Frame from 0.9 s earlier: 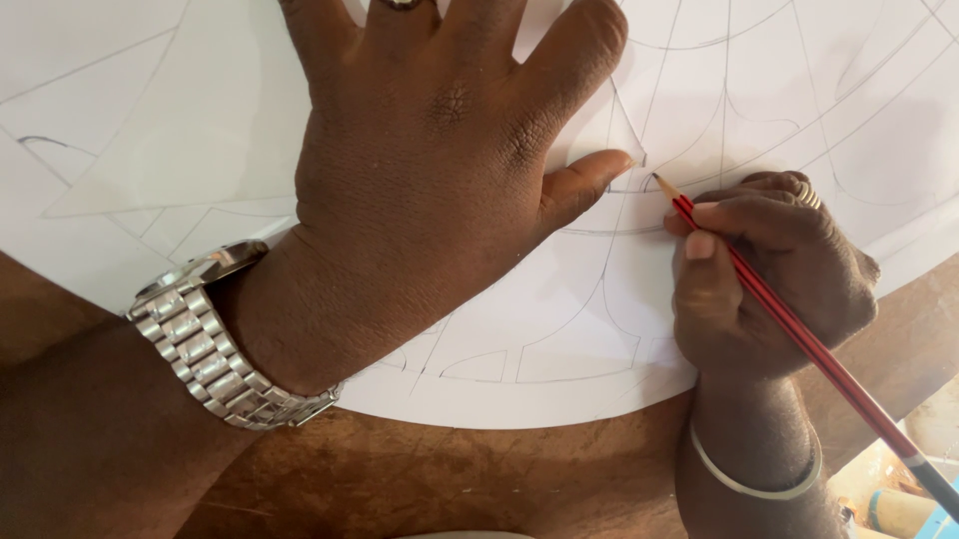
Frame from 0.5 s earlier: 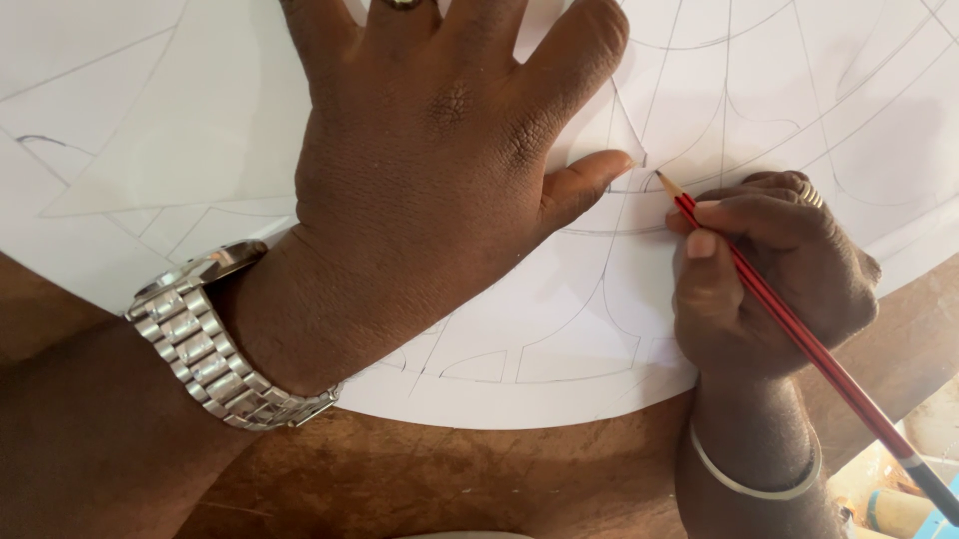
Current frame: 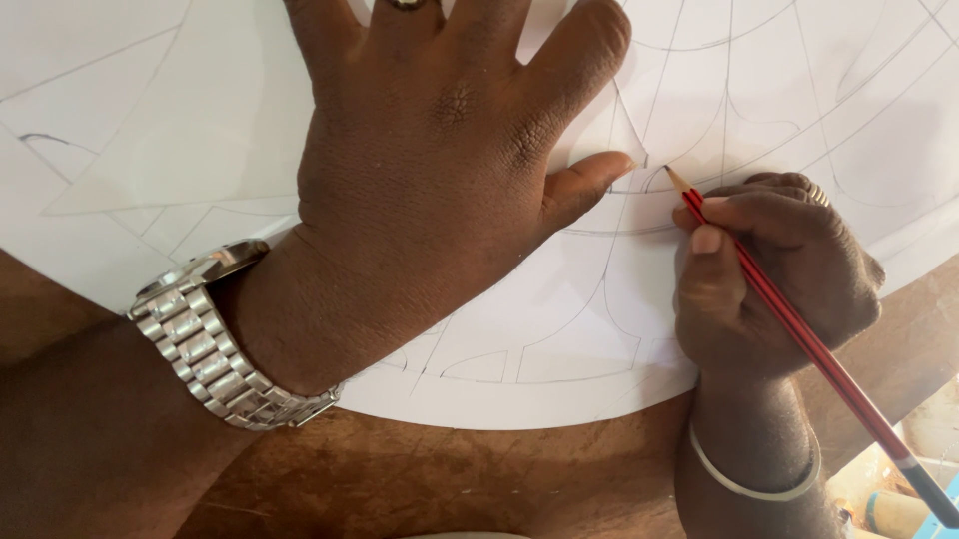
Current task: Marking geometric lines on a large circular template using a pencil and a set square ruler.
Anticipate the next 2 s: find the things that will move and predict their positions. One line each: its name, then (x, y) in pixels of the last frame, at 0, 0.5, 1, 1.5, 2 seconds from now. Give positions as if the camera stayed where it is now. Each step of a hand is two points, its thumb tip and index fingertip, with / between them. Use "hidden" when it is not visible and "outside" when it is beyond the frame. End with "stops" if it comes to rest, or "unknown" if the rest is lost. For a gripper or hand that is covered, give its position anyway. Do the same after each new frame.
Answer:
red pencil: (815, 343) (815, 345) (813, 342) (855, 352) (790, 332)
left hand: (577, 174)/(568, 26) (581, 175)/(567, 26) (587, 173)/(572, 9) (591, 171)/(570, 26) (619, 182)/(591, 27)
right hand: (703, 210)/(723, 211) (699, 211)/(719, 213) (697, 221)/(715, 213) (794, 256)/(797, 212) (730, 283)/(801, 210)

